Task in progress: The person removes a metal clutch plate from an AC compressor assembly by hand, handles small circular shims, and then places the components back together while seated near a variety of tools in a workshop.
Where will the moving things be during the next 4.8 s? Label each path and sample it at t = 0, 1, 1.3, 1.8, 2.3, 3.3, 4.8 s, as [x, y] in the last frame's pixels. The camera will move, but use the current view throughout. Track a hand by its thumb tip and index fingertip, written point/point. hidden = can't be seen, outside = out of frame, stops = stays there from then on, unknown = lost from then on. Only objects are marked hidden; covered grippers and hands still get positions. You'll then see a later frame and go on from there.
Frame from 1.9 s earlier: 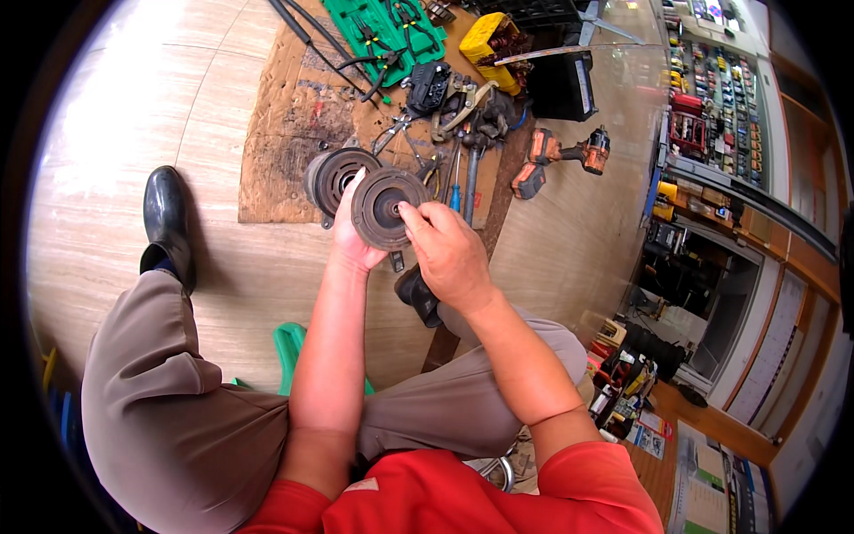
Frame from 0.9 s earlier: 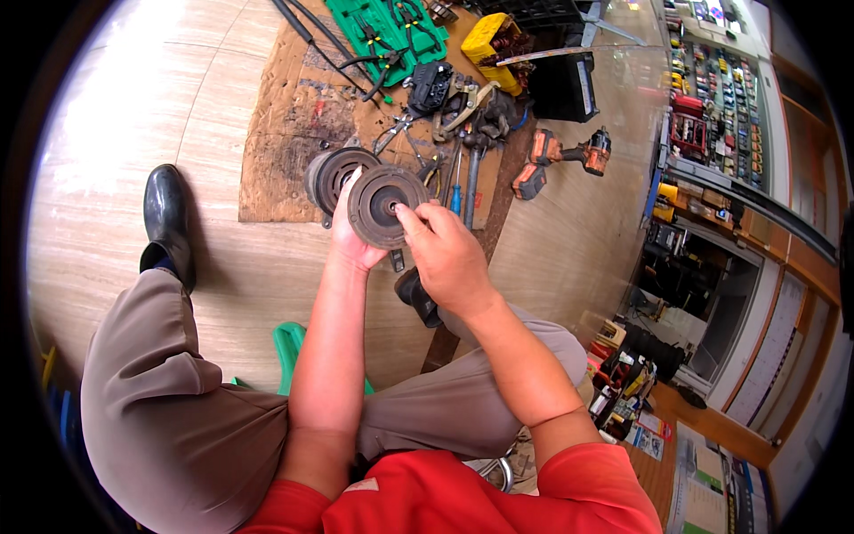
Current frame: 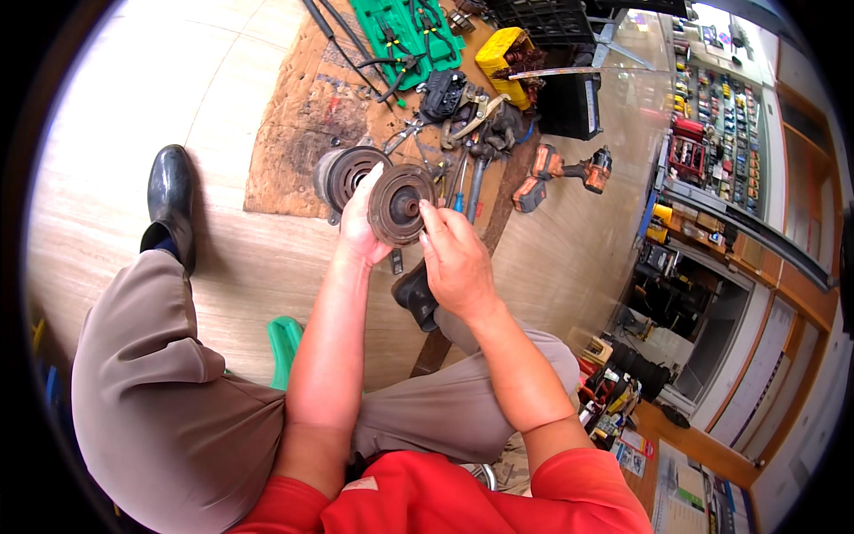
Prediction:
right hand: [424, 238]/[425, 204] [418, 246]/[418, 207] [418, 246]/[417, 206] [418, 247]/[419, 206] [416, 247]/[420, 205] [437, 250]/[438, 212] [429, 255]/[443, 210]

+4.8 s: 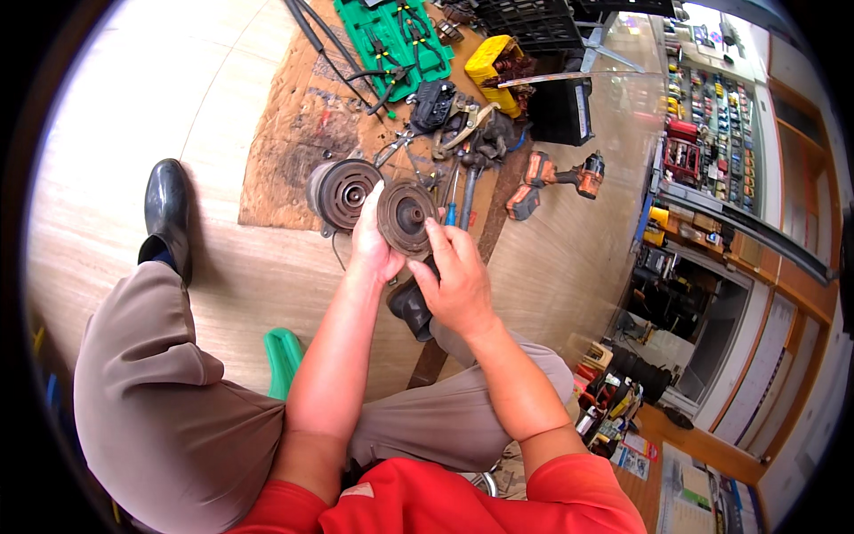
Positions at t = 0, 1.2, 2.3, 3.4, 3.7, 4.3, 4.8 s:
round metal clutch plate: [408, 216] [385, 202] [374, 221] [352, 200] [353, 200] stops
left hand: [378, 185]/[416, 187] [353, 187]/[352, 191] [347, 223]/[339, 226] [321, 194]/[320, 199] [322, 194]/[320, 196] [328, 197]/[325, 202] [328, 198]/[327, 201]
right hand: [419, 265]/[432, 220] [421, 209]/[412, 203] [392, 221]/[387, 218] [371, 203]/[375, 203] stops

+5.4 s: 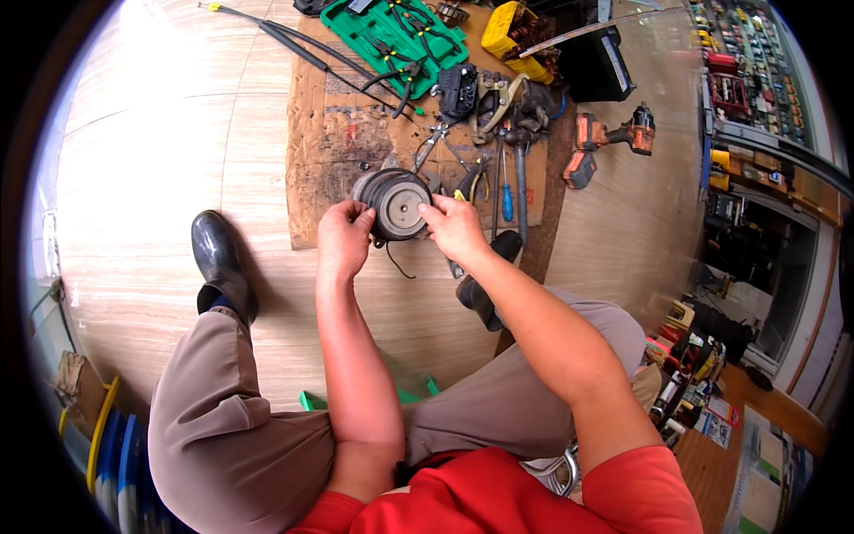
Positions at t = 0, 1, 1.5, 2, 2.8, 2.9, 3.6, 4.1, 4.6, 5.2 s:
left hand: [371, 211]/[370, 215] [369, 208]/[368, 212] [370, 207]/[369, 211] [372, 208]/[362, 193] [389, 218]/[366, 190] stops
right hand: [420, 205]/[421, 206] [419, 206]/[419, 204] [421, 206]/[423, 206] [420, 207]/[424, 199] [418, 209]/[420, 204] [417, 211]/[422, 201] [416, 208]/[419, 202] [416, 210]/[421, 209] [417, 208]/[426, 211] [412, 216]/[428, 180]

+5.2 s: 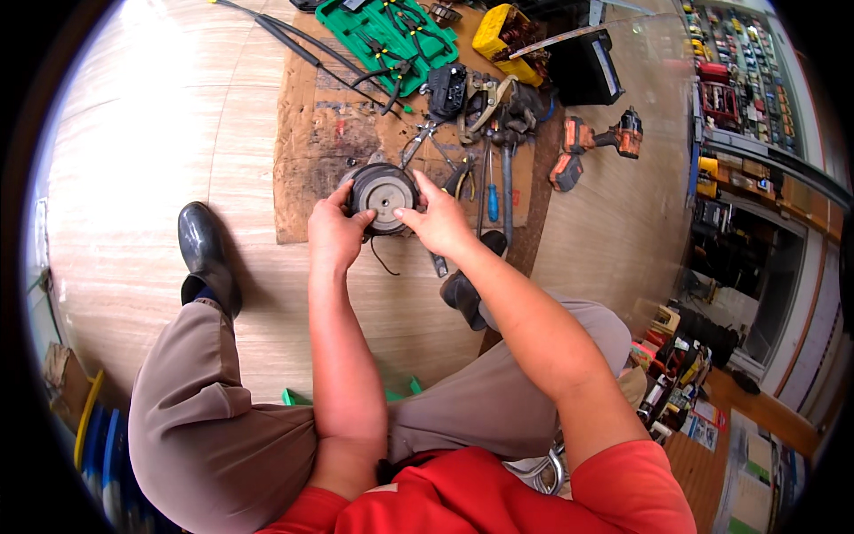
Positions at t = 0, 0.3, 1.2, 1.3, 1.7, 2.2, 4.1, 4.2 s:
round metal clutch plate: [386, 202] [382, 202] [386, 203] [387, 202] [384, 205] [334, 223] stops
left hand: [368, 213]/[347, 182] [365, 212]/[345, 182] [371, 207]/[349, 181] [369, 206]/[348, 178] [366, 210]/[350, 183] [293, 187]/[342, 181] [284, 208]/[329, 182] [287, 207]/[332, 183]
right hand: [397, 211]/[414, 176] [394, 212]/[410, 172] [398, 206]/[405, 180] [398, 207]/[404, 183] [398, 213]/[409, 190] [349, 273]/[344, 231] [380, 198]/[381, 197] [370, 205]/[370, 206]

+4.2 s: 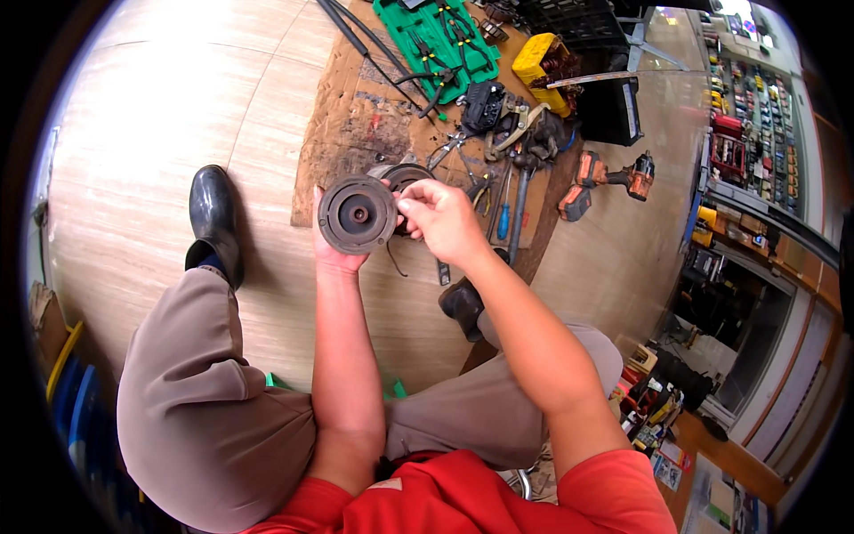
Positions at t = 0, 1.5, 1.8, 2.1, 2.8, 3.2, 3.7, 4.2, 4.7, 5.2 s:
round metal clutch plate: [358, 215] [376, 215] [376, 215] [376, 215] [376, 214] [374, 212] [381, 207] [399, 198] [405, 197] [413, 208]
small circular metal shim: [398, 198] hidden [381, 215] [378, 214] [378, 213] [378, 212] [385, 204] hidden hidden hidden
left hand: [313, 189]/[366, 174] [335, 187]/[390, 175] [335, 187]/[389, 175] unknown
right hand: [401, 203]/[400, 204] [389, 248]/[389, 214] [391, 249]/[389, 211] [390, 253]/[386, 218] [392, 253]/[387, 215] [394, 247]/[395, 209] [400, 249]/[399, 228] [431, 204]/[430, 196] [432, 196]/[434, 190] [435, 205]/[439, 196]

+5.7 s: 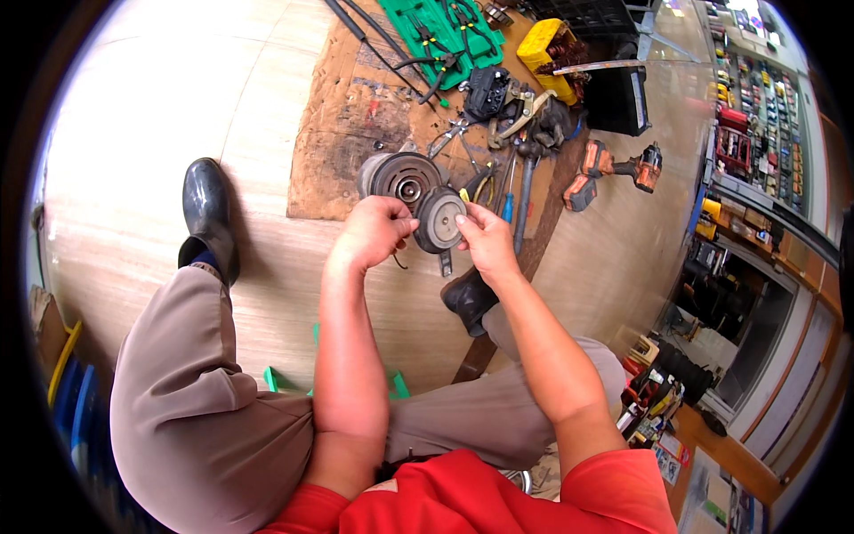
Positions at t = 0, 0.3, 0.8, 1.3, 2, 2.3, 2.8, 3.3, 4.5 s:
round metal clutch plate: [444, 220] [418, 201] [408, 195] stops
left hand: [416, 223]/[408, 231] [386, 193]/[386, 201] [375, 184]/[376, 190] [376, 182]/[377, 188] [376, 182]/[376, 188] stops
right hand: [458, 216]/[458, 205] [435, 207]/[442, 194] [424, 204]/[434, 191] stops

